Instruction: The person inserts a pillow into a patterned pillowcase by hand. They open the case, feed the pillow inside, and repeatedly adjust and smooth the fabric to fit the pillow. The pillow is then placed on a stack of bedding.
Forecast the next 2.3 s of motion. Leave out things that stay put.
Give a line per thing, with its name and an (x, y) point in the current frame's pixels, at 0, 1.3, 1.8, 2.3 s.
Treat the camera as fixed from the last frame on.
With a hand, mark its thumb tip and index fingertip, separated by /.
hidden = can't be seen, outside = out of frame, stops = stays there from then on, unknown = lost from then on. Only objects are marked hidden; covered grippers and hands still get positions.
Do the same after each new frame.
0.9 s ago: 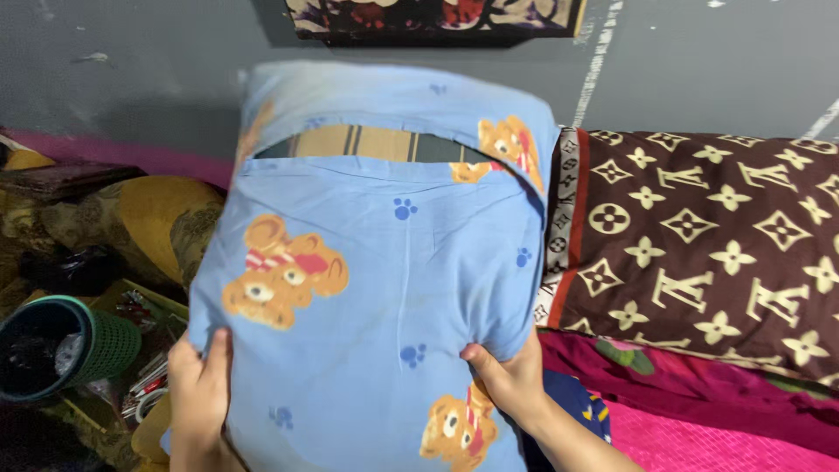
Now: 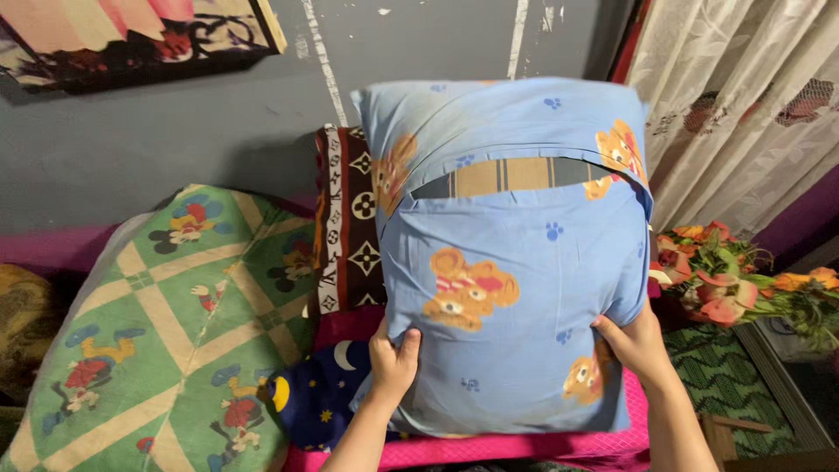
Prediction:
light blue teddy bear pillow: (509, 260) (521, 230) stops
navy moon-and-star pillowcase: (321, 391) (305, 360) (299, 343) (196, 324)
left hand: (417, 326)/(409, 310) (369, 382)/(361, 338) (289, 340)/(285, 324) (178, 333)/(171, 316)
right hand: (593, 315)/(622, 274) (478, 374)/(475, 373) (374, 418)/(349, 377) (379, 385)/(362, 364)

